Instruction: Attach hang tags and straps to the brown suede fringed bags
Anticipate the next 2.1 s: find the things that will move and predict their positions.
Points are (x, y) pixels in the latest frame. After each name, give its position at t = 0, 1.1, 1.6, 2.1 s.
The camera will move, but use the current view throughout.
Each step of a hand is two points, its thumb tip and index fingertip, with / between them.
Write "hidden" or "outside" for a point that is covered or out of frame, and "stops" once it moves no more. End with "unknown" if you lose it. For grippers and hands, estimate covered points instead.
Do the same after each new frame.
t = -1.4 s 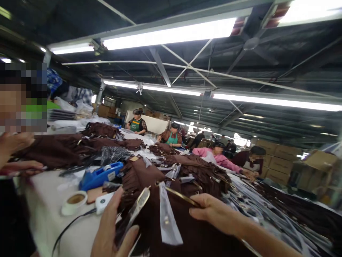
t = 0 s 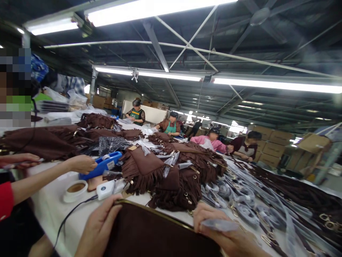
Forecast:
brown suede fringed bag with gold zipper: (152, 234) (166, 212) (140, 222) (140, 222)
left hand: (122, 205)/(125, 203) (144, 222)/(155, 224) unknown
right hand: (201, 226)/(199, 242) (187, 186)/(187, 195) (182, 256)/(182, 253) outside

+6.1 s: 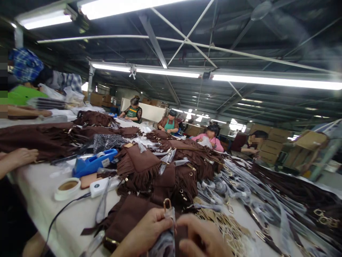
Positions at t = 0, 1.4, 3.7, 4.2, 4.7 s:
coiled plastic-wrapped strap with gold clasps: (165, 241) (179, 233) (181, 236) (175, 230) (171, 232)
thin black tie cord: hidden (179, 190) (199, 228) (185, 196) hidden
left hand: (178, 223)/(178, 233) (187, 224)/(190, 215) (183, 212)/(185, 221) (189, 227)/(198, 214) (190, 226)/(201, 224)
right hand: (176, 241)/(171, 230) (189, 201)/(188, 214) unknown

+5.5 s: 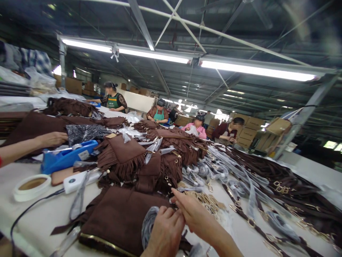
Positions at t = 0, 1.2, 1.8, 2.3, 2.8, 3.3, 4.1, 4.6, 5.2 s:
brown suede fringed bag with gold zipper: (123, 221) (125, 237) (122, 240) (121, 238) (122, 228) (111, 217) stops
coiled plastic-wrapped strap with gold clasps: (153, 226) outside (132, 224) (129, 219) (134, 226) (135, 223) (136, 221) (135, 222) (133, 229)
left hand: (185, 222)/(186, 222) (118, 202)/(117, 214) (120, 199)/(113, 209) (112, 217)/(118, 214) (113, 220)/(128, 208) (140, 194)/(146, 186) (140, 190)/(139, 196) (142, 190)/(139, 197) (133, 181)/(139, 173)
right hand: (179, 202)/(168, 194) (155, 240)/(144, 248) (144, 220)/(131, 215) (139, 218)/(127, 212) (137, 197)/(130, 201) (141, 183)/(137, 185) (141, 184)/(144, 175) (137, 188)/(137, 187) (130, 190)/(127, 202)

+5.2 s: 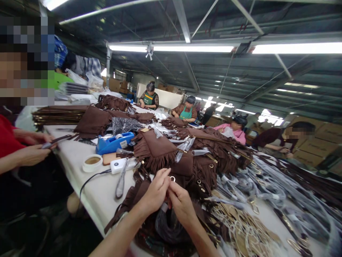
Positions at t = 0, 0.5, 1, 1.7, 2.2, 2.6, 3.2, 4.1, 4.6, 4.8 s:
brown suede fringed bag with gold zipper: (163, 221) (168, 221) (170, 223) (172, 223) (170, 221) (171, 220) (172, 222) (170, 220) (167, 217) (167, 217)
coiled plastic-wrapped strap with gold clasps: (170, 223) (169, 222) (172, 235) (171, 236) (172, 236) (171, 236) (171, 238) (173, 235) (171, 228) (169, 226)
left hand: (170, 176)/(173, 169) (141, 218)/(153, 222) (147, 216)/(150, 219) (147, 215)/(148, 222) (146, 214)/(148, 220) (148, 220)/(152, 225) (149, 221)/(149, 231) (153, 206)/(154, 212) (166, 202)/(169, 206) (163, 197)/(163, 199)
right hand: (167, 185)/(163, 194) (166, 195)/(163, 201) (160, 210)/(159, 221) (158, 208)/(157, 217) (154, 208)/(153, 215) (154, 210)/(152, 217) (154, 210)/(152, 216) (157, 203)/(155, 202) (173, 179)/(170, 188) (181, 176)/(174, 179)

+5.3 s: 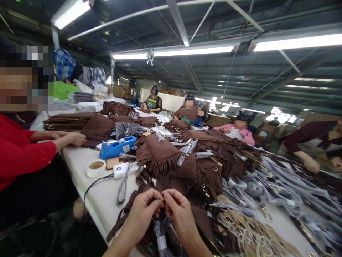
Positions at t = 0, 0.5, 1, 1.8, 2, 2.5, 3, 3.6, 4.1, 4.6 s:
coiled plastic-wrapped strap with gold clasps: (165, 237) (163, 238) (164, 237) (161, 239) (161, 239) (160, 238) (172, 248) outside hidden hidden
left hand: (163, 201)/(162, 206) (159, 199)/(159, 207) (157, 204)/(159, 208) (154, 205)/(154, 208) (153, 207)/(154, 208) (153, 205)/(154, 211) (134, 219)/(143, 213) outside outside outside
right hand: (163, 194)/(160, 197) (165, 195)/(160, 194) (160, 200)/(159, 204) (156, 205)/(156, 211) (157, 206)/(157, 214) (160, 207)/(155, 214) (202, 248)/(193, 222) outside/(205, 256) outside outside

